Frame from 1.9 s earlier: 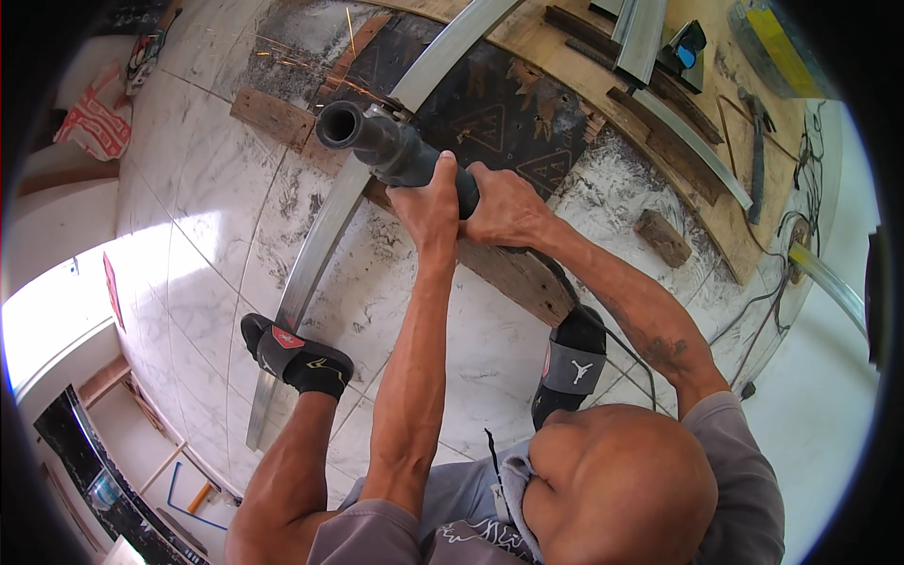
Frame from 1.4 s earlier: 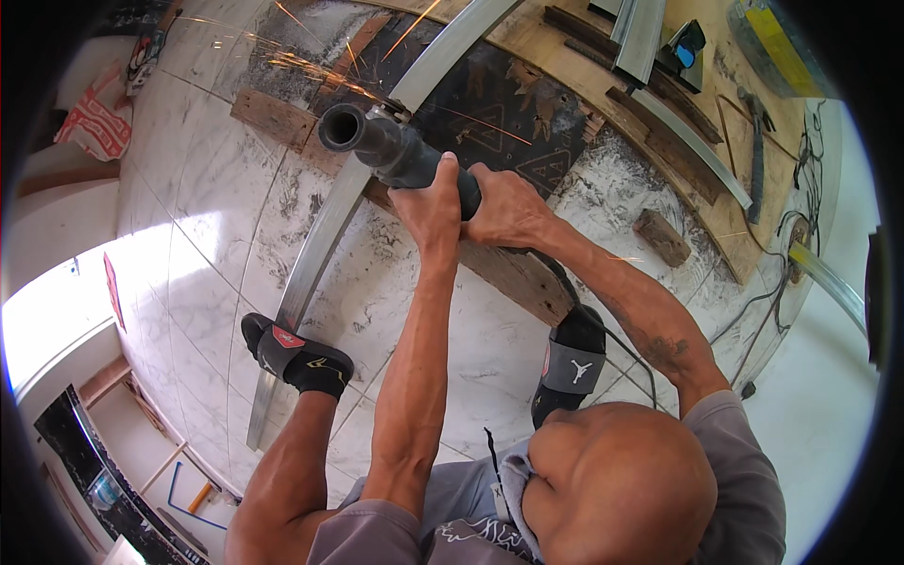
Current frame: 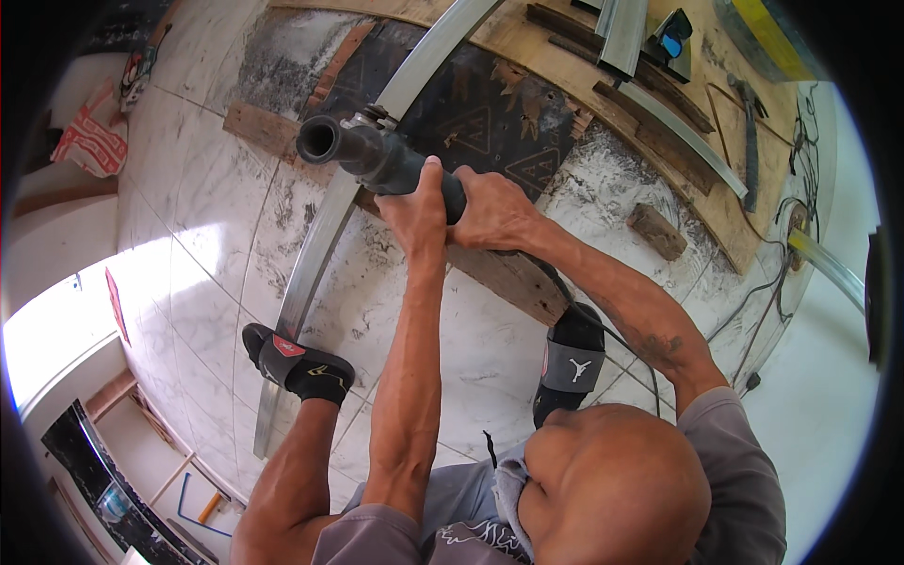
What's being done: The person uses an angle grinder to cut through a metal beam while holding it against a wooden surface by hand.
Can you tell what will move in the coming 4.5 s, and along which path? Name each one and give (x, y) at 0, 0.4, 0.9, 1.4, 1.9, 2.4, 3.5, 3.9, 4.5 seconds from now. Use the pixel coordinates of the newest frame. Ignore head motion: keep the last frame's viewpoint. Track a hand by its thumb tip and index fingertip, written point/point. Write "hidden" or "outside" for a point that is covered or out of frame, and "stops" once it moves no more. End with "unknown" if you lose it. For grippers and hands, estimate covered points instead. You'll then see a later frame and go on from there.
dark grey angle grinder: (386, 160) (389, 160) (391, 159) (394, 163) (402, 167) (368, 160) (353, 159) (334, 155) (338, 143)
long silver metal beam: (338, 198) (338, 198) (338, 198) (338, 198) (338, 198) (338, 198) (326, 198) (326, 202) (316, 190)
left hand: (430, 154)/(417, 159) (431, 155)/(416, 161) (434, 155)/(420, 161) (435, 156)/(422, 162) (443, 161)/(427, 166) (412, 152)/(397, 154) (320, 235)/(323, 227) (326, 238)/(333, 232) (338, 176)/(308, 148)
right hand: (447, 231)/(468, 189) (451, 232)/(469, 190) (452, 233)/(470, 191) (453, 233)/(471, 193) (460, 235)/(478, 193) (438, 232)/(456, 188) (416, 217)/(436, 175) (397, 205)/(415, 166) (398, 199)/(421, 159)

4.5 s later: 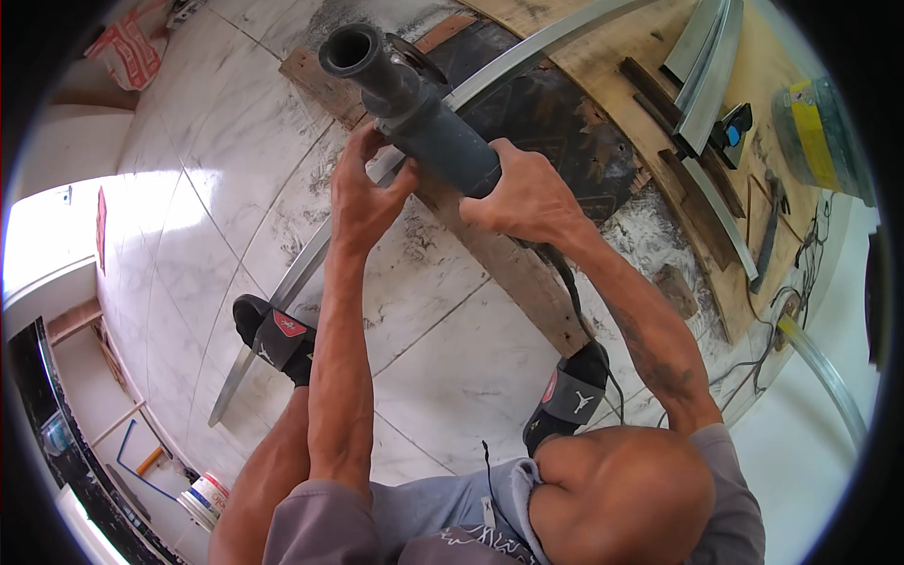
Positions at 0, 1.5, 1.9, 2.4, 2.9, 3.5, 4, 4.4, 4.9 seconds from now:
left hand: (410, 157)/(386, 117) (473, 120)/(465, 128) (475, 121)/(466, 129) (480, 124)/(474, 133) stops

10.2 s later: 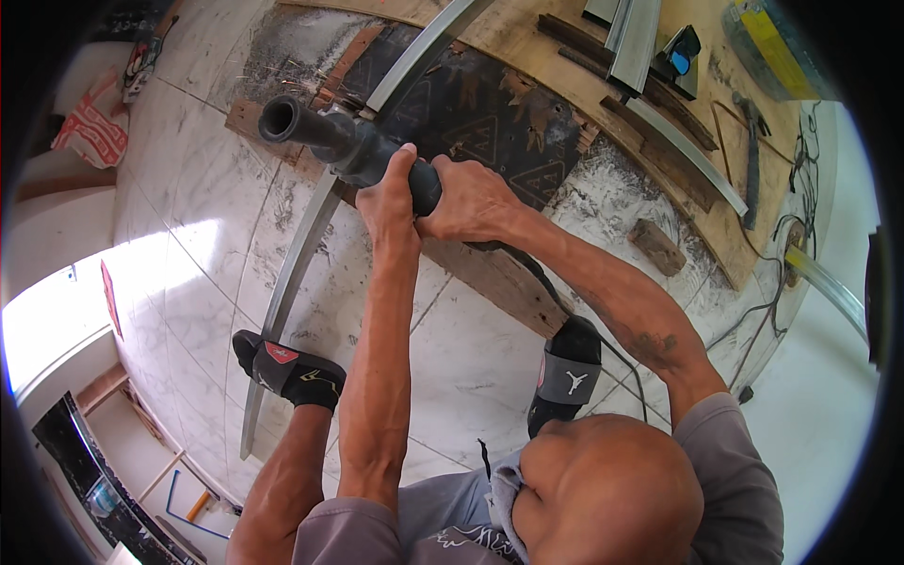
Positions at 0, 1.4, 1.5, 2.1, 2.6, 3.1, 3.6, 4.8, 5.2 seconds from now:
dark grey angle grinder: (363, 154) (366, 155) (366, 154) (362, 149) (343, 160) (349, 157) (351, 159) (350, 156) (350, 149)
left hand: (409, 144)/(410, 152) (410, 145)/(412, 154) (409, 145)/(411, 154) (316, 176)/(343, 181) (320, 186)/(308, 211) (332, 190)/(308, 177) (342, 188)/(317, 164) (392, 140)/(394, 143) (394, 136)/(391, 142)
right hand: (421, 224)/(442, 179) (422, 226)/(443, 183) (420, 225)/(442, 181) (425, 212)/(442, 171) (413, 226)/(430, 183) (412, 216)/(431, 177) stops

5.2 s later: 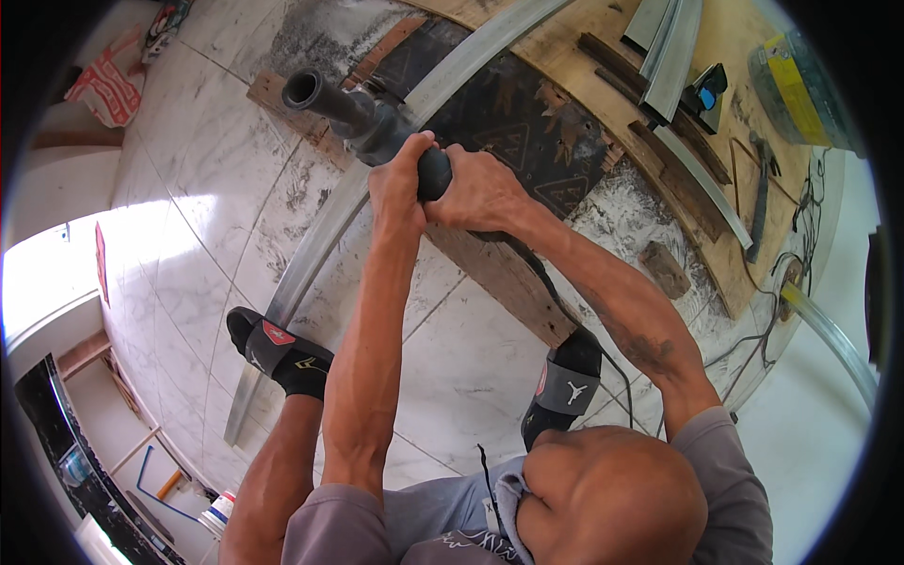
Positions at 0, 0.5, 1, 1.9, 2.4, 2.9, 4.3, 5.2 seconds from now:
dark grey angle grinder: (381, 134) (382, 135) (384, 136) (386, 137) (387, 137) (390, 138) (396, 142) (399, 144)
left hand: (429, 129)/(422, 134) (430, 131)/(424, 136) (433, 132)/(426, 137) (435, 132)/(429, 138) (435, 134)/(428, 139) (436, 134)/(429, 138) (443, 137)/(438, 143) (446, 140)/(440, 145)

